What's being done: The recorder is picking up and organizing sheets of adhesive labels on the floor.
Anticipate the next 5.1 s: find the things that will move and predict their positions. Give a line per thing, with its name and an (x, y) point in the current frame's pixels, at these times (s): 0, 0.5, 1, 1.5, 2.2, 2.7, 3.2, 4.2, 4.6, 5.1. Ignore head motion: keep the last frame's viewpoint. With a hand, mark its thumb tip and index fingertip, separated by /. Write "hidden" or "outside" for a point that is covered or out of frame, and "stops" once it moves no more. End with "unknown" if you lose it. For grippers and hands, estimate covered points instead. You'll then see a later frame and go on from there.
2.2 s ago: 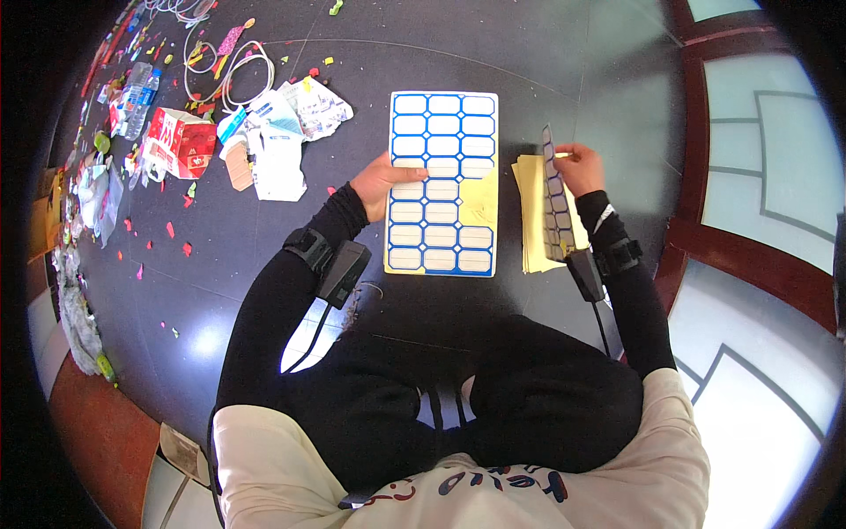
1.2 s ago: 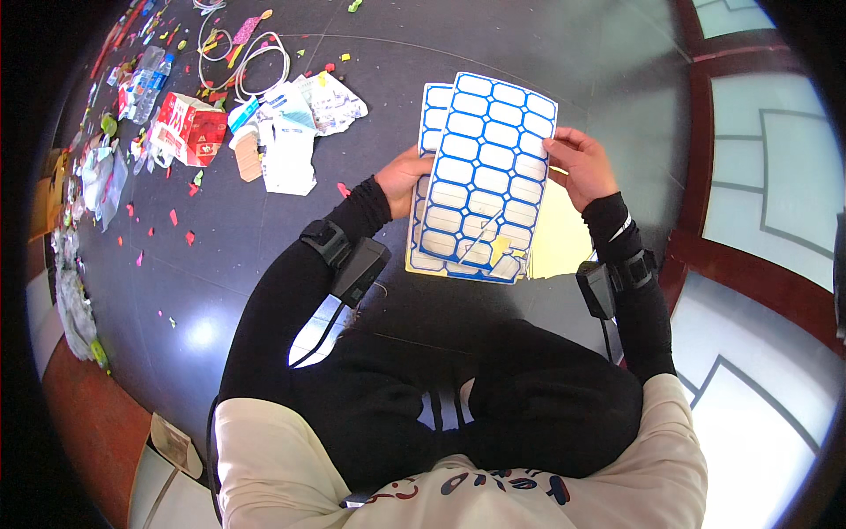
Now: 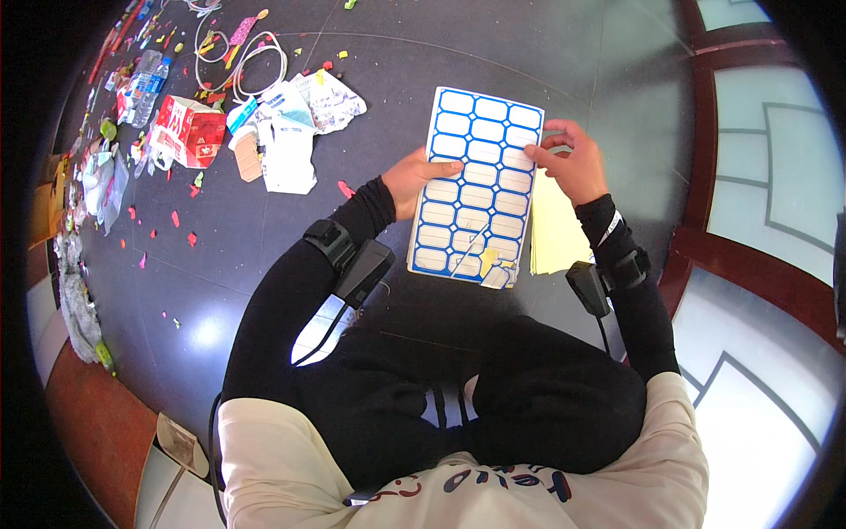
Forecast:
stack of blue-bordered label sheets: (477, 188) (480, 194) (477, 196) (476, 197) (469, 198) (465, 190) (438, 190) (488, 165) (486, 172) (485, 172)
blue-bordered label sheet: hidden hidden hidden (562, 214) (562, 213) (572, 185) (515, 166) (491, 165) (487, 172) (487, 172)
left hand: (464, 166)/(477, 152) (468, 170)/(480, 155) (464, 169)/(478, 159) (455, 168)/(470, 159) (454, 168)/(467, 157) (446, 165)/(460, 154) (444, 145)/(469, 149) (474, 142)/(486, 130) (470, 151)/(484, 141) (472, 159)/(483, 140)
right hand: (531, 147)/(543, 133) (536, 141)/(534, 141) (543, 137)/(536, 141) (540, 180)/(558, 183) (551, 192)/(553, 191) (597, 150)/(600, 152) (581, 124)/(579, 128) (534, 127)/(550, 134) (533, 129)/(522, 130) (533, 128)/(516, 134)

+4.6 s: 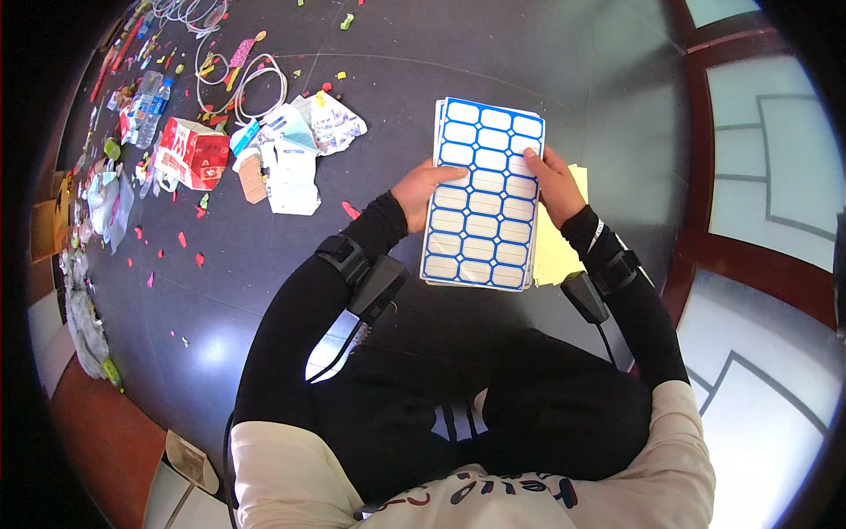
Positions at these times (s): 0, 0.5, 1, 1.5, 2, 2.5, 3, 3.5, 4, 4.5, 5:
stack of blue-bordered label sheets: (485, 193) (485, 193) (483, 197) (485, 197) (469, 181) (471, 177) (468, 179) (470, 184) (470, 184) (470, 184) (459, 184)
blue-bordered label sheet: hidden hidden hidden hidden hidden hidden (560, 232) (560, 232) (563, 230) (581, 199) (564, 176)
left hand: (469, 174)/(482, 163) (472, 182)/(482, 162) (430, 132)/(476, 147) (467, 164)/(484, 162) (447, 151)/(461, 147) (451, 164)/(466, 159) (452, 166)/(466, 159) (453, 168)/(469, 164) (451, 170)/(469, 164) (453, 170)/(466, 164) (443, 166)/(458, 163)
right hand: (529, 149)/(518, 149) (529, 148)/(513, 154) (527, 146)/(512, 155) (533, 147)/(516, 151) (511, 187)/(499, 182) (514, 188)/(498, 180) (541, 180)/(527, 191) (531, 228)/(563, 202) (556, 214)/(558, 214) (596, 175)/(598, 174) (621, 147)/(609, 139)

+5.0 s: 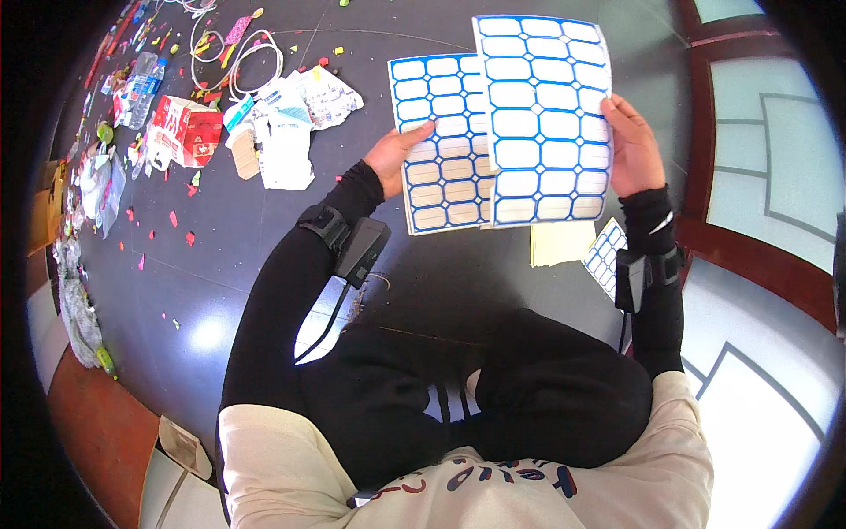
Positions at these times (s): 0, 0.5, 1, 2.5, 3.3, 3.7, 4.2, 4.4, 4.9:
stack of blue-bordered label sheets: (447, 143) (444, 144) (468, 144) (481, 154) (485, 154) (487, 159) (487, 157) (483, 153) (478, 155)
blue-bordered label sheet: (546, 119) (493, 138) (482, 141) (481, 149) (485, 149) (486, 154) hidden hidden hidden
left hand: (431, 124)/(446, 124) (440, 122)/(459, 123) (454, 130)/(468, 125) (464, 148)/(477, 131) (467, 156)/(479, 136) (471, 159)/(486, 140) (471, 159)/(485, 137) (468, 155)/(481, 134) (460, 154)/(473, 135)
right hand: (605, 103)/(593, 96) (545, 121)/(537, 119) (532, 129)/(531, 131) (518, 131)/(522, 121) (519, 133)/(533, 125) (527, 116)/(551, 85) (537, 113)/(531, 102) (529, 131)/(515, 126) (541, 151)/(550, 156)

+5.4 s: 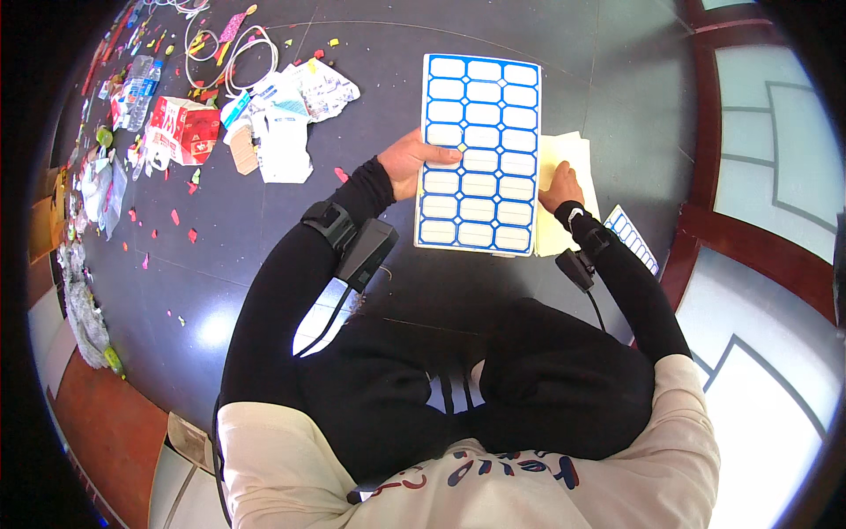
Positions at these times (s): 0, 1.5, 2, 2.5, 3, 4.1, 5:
stack of blue-bordered label sheets: hidden (471, 154) (432, 153) (437, 153) (469, 150) (474, 157) (472, 160)
blue-bordered label sheet: (564, 192) (569, 116) (508, 158) (491, 150) (484, 151) (478, 157) hidden
right hand: (535, 190)/(560, 171) (637, 110)/(621, 105) (565, 113)/(551, 115) (534, 123)/(534, 124) (527, 129)/(533, 126) (520, 136)/(533, 136) (520, 170)/(555, 159)

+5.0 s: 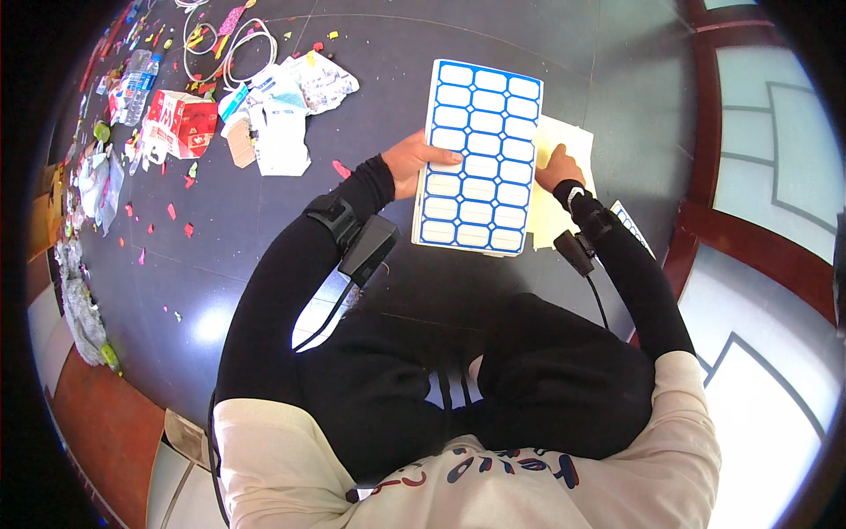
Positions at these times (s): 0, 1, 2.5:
stack of blue-bordered label sheets: (480, 156) (467, 150) (461, 138)
blue-bordered label sheet: (562, 181) (564, 154) (464, 138)
left hand: (463, 157)/(477, 136) (448, 149)/(460, 126) (444, 126)/(458, 115)
right hand: (526, 166)/(561, 156) (575, 139)/(577, 129) (515, 147)/(526, 111)

